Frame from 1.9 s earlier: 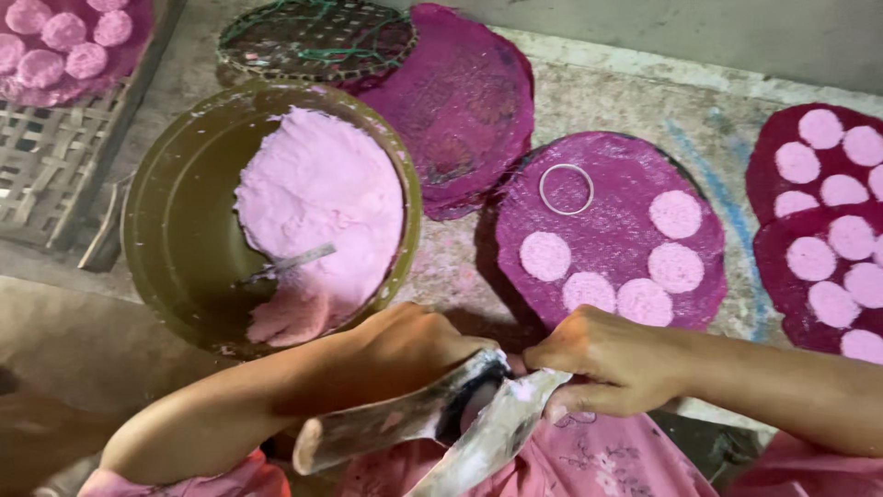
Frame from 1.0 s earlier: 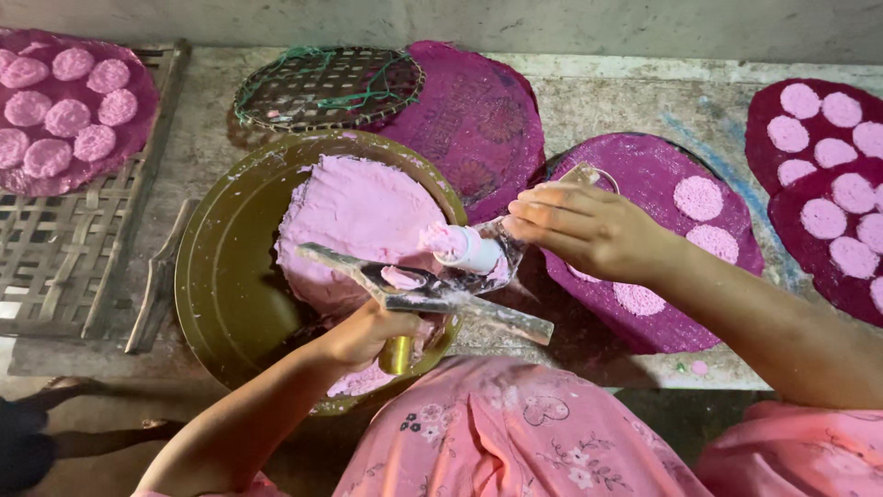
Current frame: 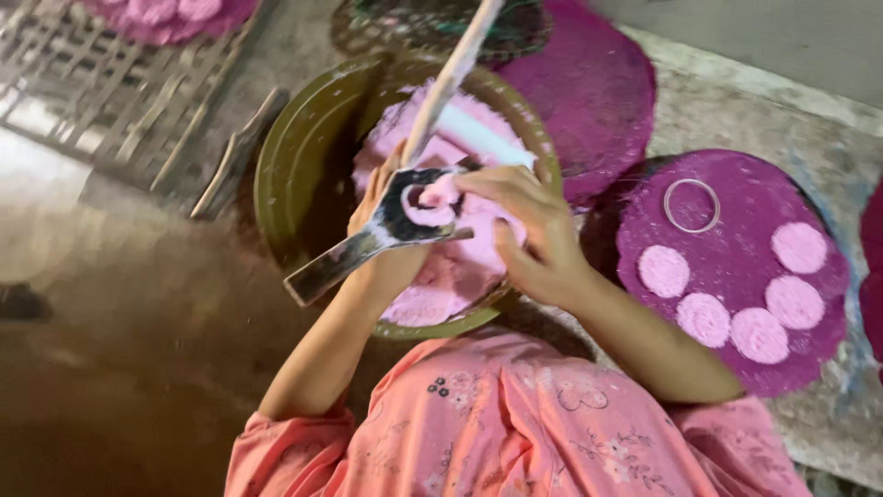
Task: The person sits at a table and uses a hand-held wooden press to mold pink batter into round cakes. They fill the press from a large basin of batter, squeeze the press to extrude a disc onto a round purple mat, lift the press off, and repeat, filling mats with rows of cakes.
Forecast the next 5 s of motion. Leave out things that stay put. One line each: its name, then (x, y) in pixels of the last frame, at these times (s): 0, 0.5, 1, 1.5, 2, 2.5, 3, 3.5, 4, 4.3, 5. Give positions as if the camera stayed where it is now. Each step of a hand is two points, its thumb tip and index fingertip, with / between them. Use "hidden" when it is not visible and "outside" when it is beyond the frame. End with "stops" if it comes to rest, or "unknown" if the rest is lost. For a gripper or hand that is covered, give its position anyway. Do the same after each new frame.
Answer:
wooden batter press with brass cylinder: (418, 200) (293, 224) (294, 230) (290, 225) (398, 231) (387, 228) (381, 230) (329, 192) (323, 191) (257, 158) (557, 383)
flat metal spatula: hidden (380, 243) (452, 239) (462, 307) (466, 283) (472, 250) (472, 250) (407, 256) (418, 246) (389, 271) (355, 308)
left hand: (440, 209)/(428, 170) (317, 221)/(288, 200) (322, 223)/(283, 201) (323, 215)/(283, 194) (419, 248)/(408, 208) (413, 260)/(398, 208) (396, 262)/(377, 197) (351, 215)/(319, 177) (342, 200)/(302, 152) (297, 188)/(280, 159) (541, 402)/(540, 347)
right hand: (485, 228)/(456, 194) (413, 236)/(407, 224) (512, 254)/(467, 227) (488, 324)/(461, 303) (473, 251)/(473, 239) (449, 259)/(447, 245) (459, 262)/(453, 243) (432, 263)/(407, 230) (434, 248)/(408, 219) (430, 254)/(399, 218) (605, 465)/(626, 467)

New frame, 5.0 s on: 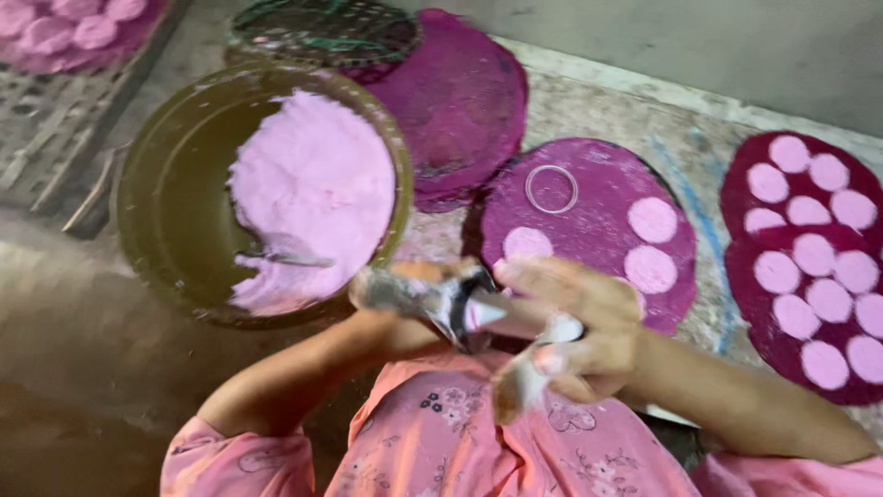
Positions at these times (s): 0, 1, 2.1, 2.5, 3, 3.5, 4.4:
wooden batter press with brass cylinder: (490, 315) (700, 276) (610, 283) (609, 304) (563, 249) (585, 241) (576, 236)
round purple mesh mat on a tray: (586, 237) (576, 255) (605, 253) (613, 246) stops
left hand: (487, 349)/(482, 300) (486, 200)/(486, 181) (523, 246)/(510, 193) (503, 200)/(564, 153) (456, 164)/(477, 167) (490, 150)/(511, 159) (497, 141)/(511, 148)
right hand: (529, 365)/(530, 336) (652, 376)/(644, 305) (677, 363)/(598, 338) (694, 333)/(641, 351) (626, 281)/(629, 340) (633, 273)/(639, 316) (619, 265)/(612, 307)

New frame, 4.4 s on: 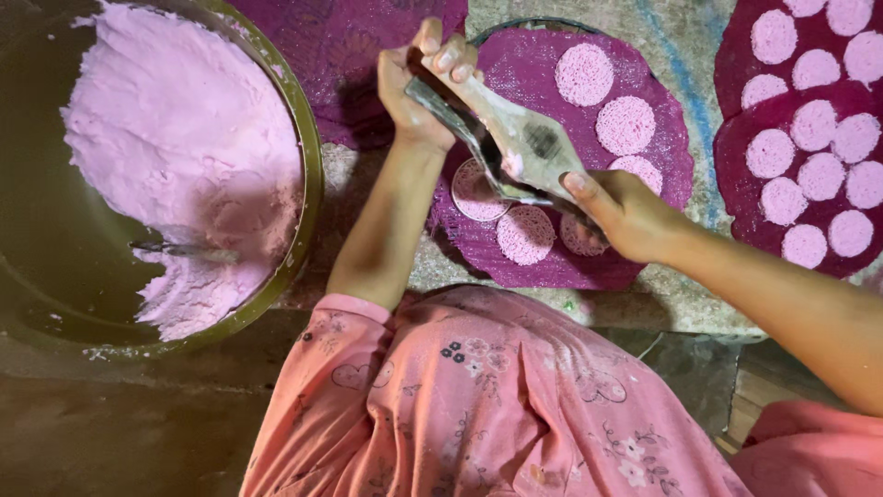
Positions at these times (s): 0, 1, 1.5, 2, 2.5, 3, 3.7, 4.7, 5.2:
wooden batter press with brass cylinder: (521, 145) (747, 186) (734, 213) (594, 140) (583, 140) (557, 140) (457, 329) (61, 188) (59, 208)
flat metal spatula: (186, 251) (186, 251) (186, 251) (186, 251) (186, 251) (186, 251) (186, 251) (191, 232) (192, 226)
thin white ring mold: (481, 189) (491, 160) (544, 167) (549, 172) (549, 172) (549, 172) hidden hidden hidden
left hand: (407, 29)/(426, 39) (479, 196)/(480, 103) (547, 189)/(551, 109) (462, 14)/(509, 52) (470, 30)/(501, 70) (448, 23)/(478, 62) (462, 344)/(487, 310) (130, 228)/(117, 210) (119, 201)/(56, 182)
right hand: (572, 174)/(570, 215) (765, 271)/(704, 210) (748, 296)/(687, 244) (646, 158)/(642, 215) (625, 161)/(636, 186) (597, 161)/(602, 179) (555, 329)/(523, 200) (225, 179)/(202, 151) (250, 213)/(261, 202)

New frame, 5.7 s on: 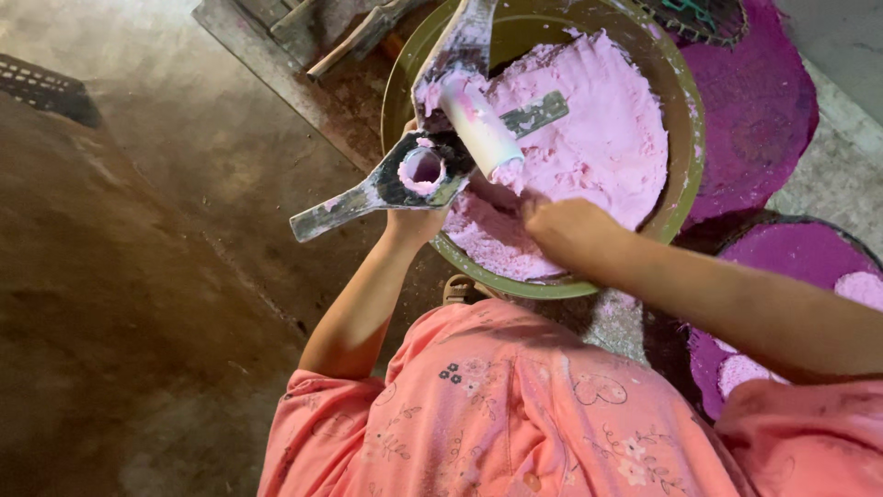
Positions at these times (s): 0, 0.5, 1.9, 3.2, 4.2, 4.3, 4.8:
wooden batter press with brass cylinder: (430, 149) (406, 111) (486, 146) (513, 157) (501, 153) (503, 161) (467, 90)
flat metal spatula: (508, 202) (561, 240) (573, 180) (618, 178) (612, 189) (603, 199) (533, 182)
left hand: (467, 168)/(446, 129) (442, 129)/(425, 98) (500, 168)/(503, 131) (533, 184)/(542, 132) (494, 179)/(521, 112) (500, 178)/(518, 121) (489, 113)/(485, 58)
right hand: (545, 222)/(538, 210) (584, 255)/(567, 243) (640, 220)/(605, 189) (586, 201)/(579, 188) (578, 195)/(575, 170) (570, 208)/(566, 180) (551, 212)/(545, 166)

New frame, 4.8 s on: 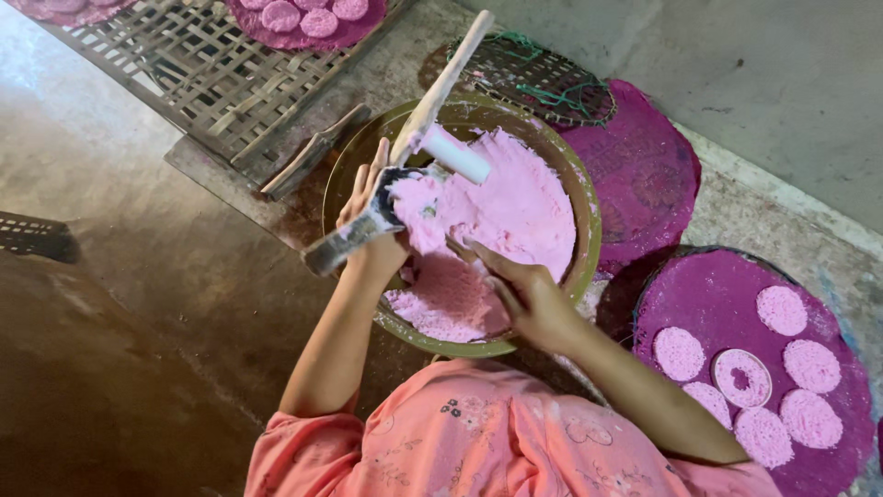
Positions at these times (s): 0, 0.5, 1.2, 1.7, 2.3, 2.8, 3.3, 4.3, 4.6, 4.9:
wooden batter press with brass cylinder: (397, 191) (393, 177) (486, 218) (708, 426) outside outside (824, 410) outside outside outside
flat metal spatula: (469, 255) (466, 253) (454, 272) (445, 284) stops
thin white ring mold: (741, 378) (741, 378) (741, 378) (741, 378) (741, 378) (741, 378) (741, 378) (732, 383) (730, 383) (693, 300)
left hand: (420, 205)/(408, 164) (411, 182)/(396, 141) (481, 273)/(491, 259) (645, 431)/(661, 383) outside (828, 306)/(865, 301) (780, 276)/(803, 288) (702, 398)/(731, 346) (713, 416)/(738, 339) (685, 299)/(672, 241)
right hand: (489, 279)/(475, 241) (475, 267)/(459, 231) (601, 245)/(598, 154) outside/(855, 441) outside/(876, 457) outside/(851, 481) (882, 477)/(793, 479) outside/(840, 482) outside outside

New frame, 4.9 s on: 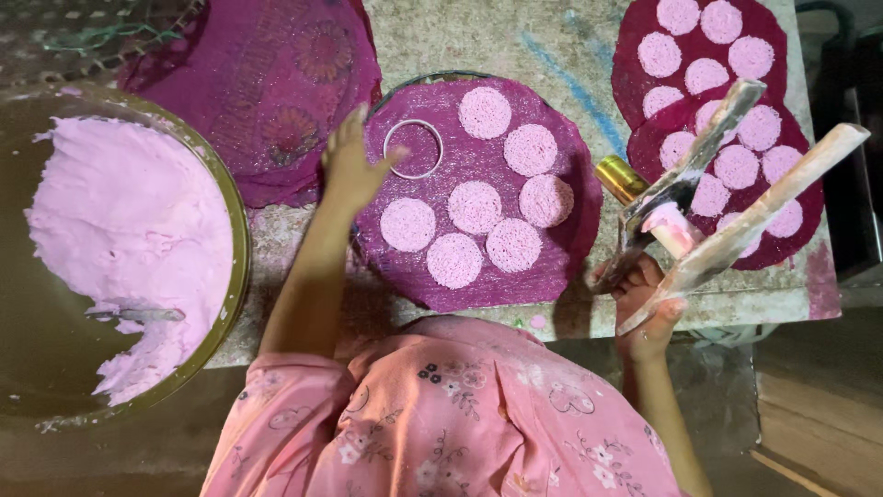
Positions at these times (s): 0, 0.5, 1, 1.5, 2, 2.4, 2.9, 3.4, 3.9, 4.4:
wooden batter press with brass cylinder: (669, 224) (644, 205) (644, 206) (545, 199) (496, 154) (477, 164) (447, 148) (464, 141) (465, 154) (609, 179)
thin white ring mold: (413, 149) (424, 206) (449, 193) (449, 189) stops
left hand: (407, 153)/(362, 101) (419, 246)/(373, 182) (458, 228)/(427, 157) (458, 173)/(458, 115) (372, 82)/(386, 68) (370, 83)/(380, 83) (341, 50)/(355, 58) (359, 51)/(379, 55) (362, 74)/(393, 81) (469, 208)/(426, 150)
right hand: (685, 310)/(624, 253) (658, 288)/(607, 232) (658, 289)/(603, 239) (600, 248)/(538, 250) (555, 163)/(547, 225) (524, 177)/(546, 237) (488, 166)/(491, 184) (511, 157)/(525, 199) (502, 194)/(493, 192) (638, 254)/(588, 221)

